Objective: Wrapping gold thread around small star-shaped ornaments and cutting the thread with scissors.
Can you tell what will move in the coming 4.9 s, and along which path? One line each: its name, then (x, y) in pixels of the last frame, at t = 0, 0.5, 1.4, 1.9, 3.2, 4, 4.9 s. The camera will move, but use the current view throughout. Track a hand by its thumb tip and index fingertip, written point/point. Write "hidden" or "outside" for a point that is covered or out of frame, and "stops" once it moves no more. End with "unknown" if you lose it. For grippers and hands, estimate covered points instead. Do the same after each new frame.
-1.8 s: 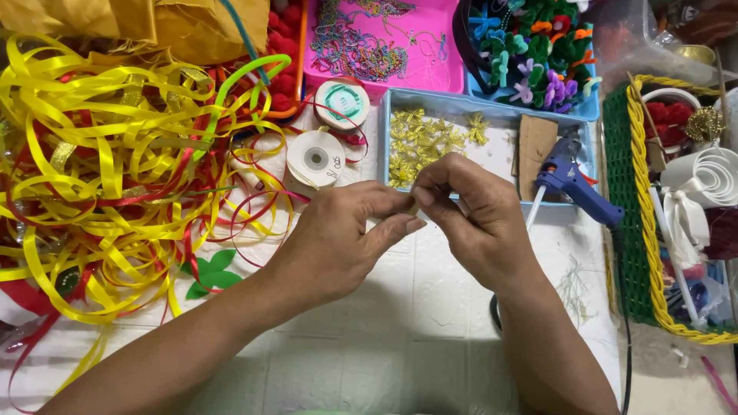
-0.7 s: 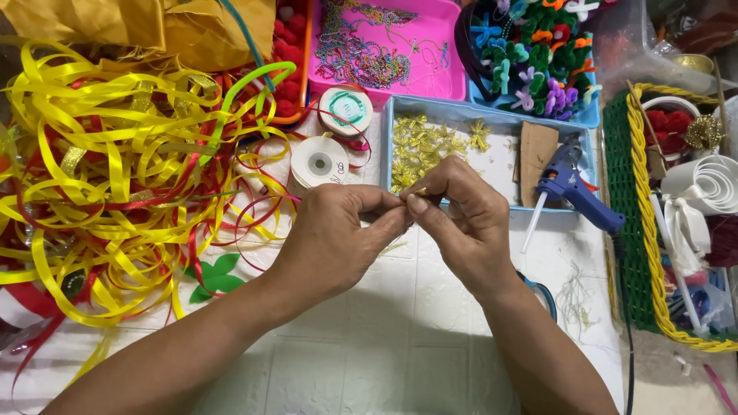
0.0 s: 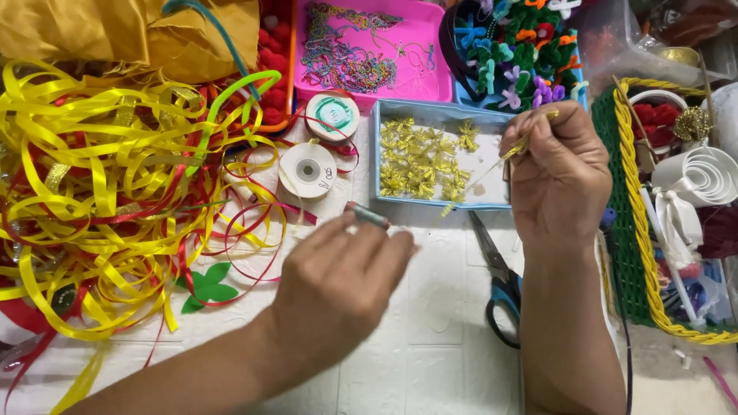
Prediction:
small gold ribbon ornament: (528, 136) (459, 169) (426, 192) (412, 205) (382, 198) (390, 212) (412, 198)
left hand: (421, 243)/(402, 251) (416, 231)/(411, 189) (415, 213)/(416, 225) (406, 202)/(416, 215) (387, 182)/(388, 176) (393, 195)/(401, 182) (405, 224)/(411, 219)
right hand: (535, 124)/(536, 128) (465, 164)/(459, 167) (426, 183)/(423, 186) (416, 195)/(415, 199) (417, 190)/(410, 174) (394, 213)/(387, 211) (413, 199)/(399, 192)

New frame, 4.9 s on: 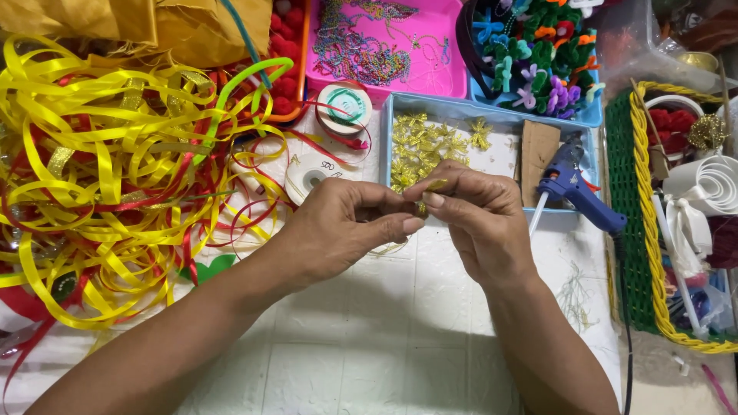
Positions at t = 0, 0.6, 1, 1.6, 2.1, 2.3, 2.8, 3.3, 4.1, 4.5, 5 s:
small gold ribbon ornament: (427, 198) (422, 201) (413, 221) (412, 225) (401, 216) (404, 196) (404, 209) (416, 216) (414, 192) (421, 191) (450, 176)
left hand: (419, 224)/(423, 219) (419, 213)/(421, 216) (402, 205)/(415, 213) (406, 217)/(416, 204) (410, 205)/(418, 199) (406, 210)/(411, 189) (406, 218)/(406, 149) (413, 211)/(428, 215) (410, 209)/(415, 222) (408, 213)/(406, 237) (427, 237)/(428, 224)
right hand: (428, 200)/(413, 192) (416, 199)/(410, 188) (428, 200)/(399, 197) (441, 273)/(397, 192) (479, 263)/(400, 191) (488, 201)/(435, 158) (406, 200)/(412, 208) (425, 196)/(430, 201) (423, 201)/(408, 192) (411, 200)/(414, 207) (445, 178)/(446, 177)

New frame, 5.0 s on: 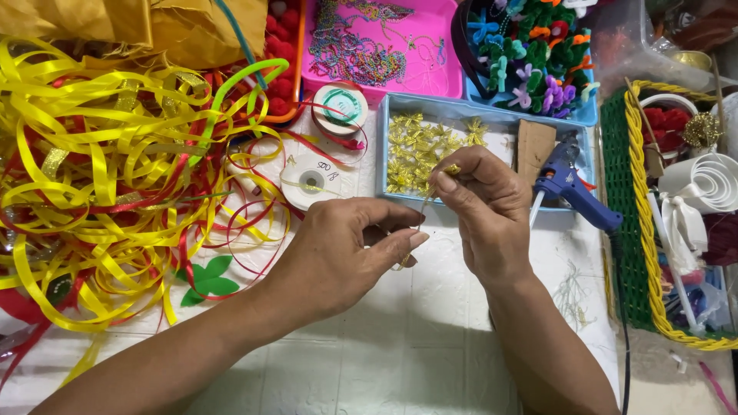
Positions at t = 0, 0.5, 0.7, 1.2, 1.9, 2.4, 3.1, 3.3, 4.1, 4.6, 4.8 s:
small gold ribbon ornament: (444, 175) (417, 200) (410, 206) (404, 215) (400, 189) (406, 205) (424, 205) (417, 207) (404, 202) (388, 200) (391, 205)
left hand: (422, 236)/(423, 224) (410, 207)/(415, 221) (402, 203)/(415, 215) (400, 201)/(415, 200) (402, 207)/(408, 159) (398, 216)/(398, 130) (414, 226)/(412, 225) (407, 217)/(410, 231) (404, 196)/(414, 199) (391, 181)/(399, 165) (394, 185)/(402, 170)
right hand: (440, 178)/(440, 176) (421, 196)/(421, 193) (414, 202)/(418, 204) (415, 205)/(401, 201) (462, 195)/(424, 171) (404, 212)/(399, 195) (433, 189)/(437, 196) (433, 201)/(436, 199) (407, 222)/(394, 211) (443, 188)/(407, 170) (404, 211)/(374, 181)

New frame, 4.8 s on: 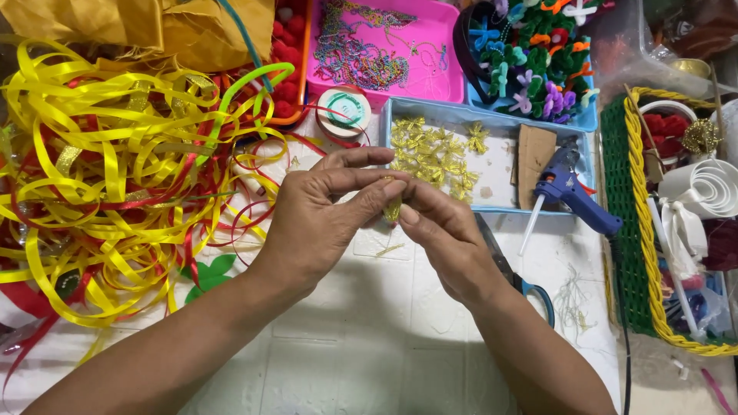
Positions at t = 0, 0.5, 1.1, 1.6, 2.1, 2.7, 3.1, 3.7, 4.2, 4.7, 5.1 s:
small gold ribbon ornament: (393, 206) (393, 210) (400, 207) (400, 211) (394, 209) (397, 214) (398, 200) (406, 184) (398, 182) (407, 190) (420, 198)
left hand: (396, 187)/(404, 172) (399, 187)/(410, 181) (402, 189)/(411, 184) (403, 194)/(411, 181) (397, 191)/(402, 182) (400, 192)/(404, 185) (396, 187)/(398, 173) (406, 195)/(407, 177) (403, 188)/(402, 173) (408, 213)/(415, 198) (413, 212)/(415, 197)
right hand: (406, 211)/(377, 183) (400, 213)/(375, 211) (406, 212)/(392, 236) (410, 204)/(416, 215) (402, 205)/(400, 207) (402, 209)/(403, 222) (399, 209)/(401, 207) (415, 201)/(400, 212) (396, 206)/(395, 206) (425, 202)/(420, 189) (415, 197)/(417, 199)

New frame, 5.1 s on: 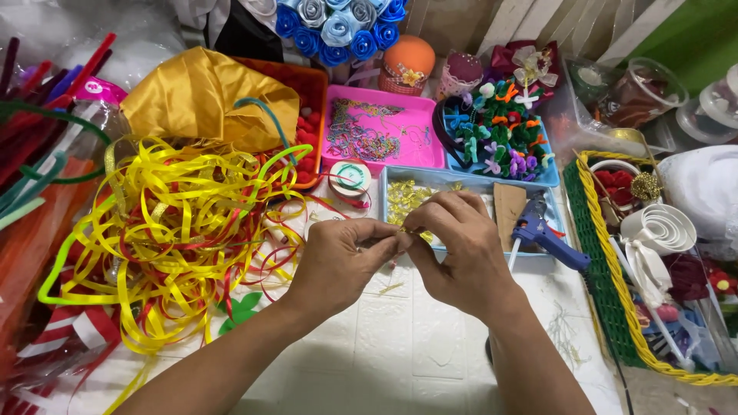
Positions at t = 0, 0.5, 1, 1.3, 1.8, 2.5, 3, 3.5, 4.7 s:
small gold ribbon ornament: (407, 232) (418, 223) (435, 224) (431, 227) (423, 222) (424, 225) (422, 223) (423, 230) (422, 231)
left hand: (404, 243)/(405, 234) (422, 239)/(424, 222) (434, 234)/(440, 221) (430, 237)/(434, 224) (419, 232)/(425, 225) (427, 240)/(429, 227) (419, 237)/(426, 228) (420, 244)/(429, 233) (413, 235)/(428, 228)
right hand: (403, 230)/(404, 231) (425, 217)/(425, 225) (445, 213)/(441, 224) (438, 216)/(438, 224) (434, 217)/(433, 218) (427, 215)/(434, 230) (434, 217)/(429, 222) (429, 223)/(425, 226) (426, 221)/(426, 231)

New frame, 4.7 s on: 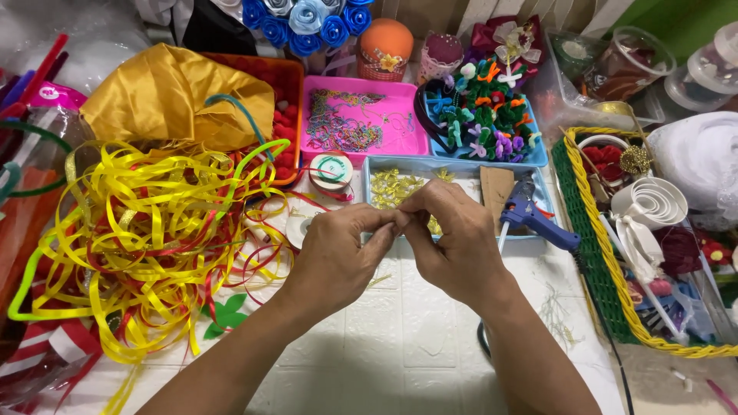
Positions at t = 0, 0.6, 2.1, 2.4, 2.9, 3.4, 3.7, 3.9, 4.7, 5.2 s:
left hand: (391, 227)/(407, 218) (388, 235)/(399, 242) (399, 247)/(398, 249) (393, 240)/(401, 245) (388, 232)/(399, 237) (392, 245)/(405, 210) (399, 229)/(415, 218) (396, 241)/(413, 236) (388, 241)/(397, 234) (401, 259)/(405, 247)
right hand: (402, 211)/(402, 221) (398, 215)/(398, 223) (407, 227)/(407, 240) (407, 225)/(407, 237) (404, 232)/(389, 217) (414, 217)/(409, 226) (412, 219)/(408, 227) (406, 223)/(406, 234) (399, 230)/(400, 242) (403, 227)/(401, 242)

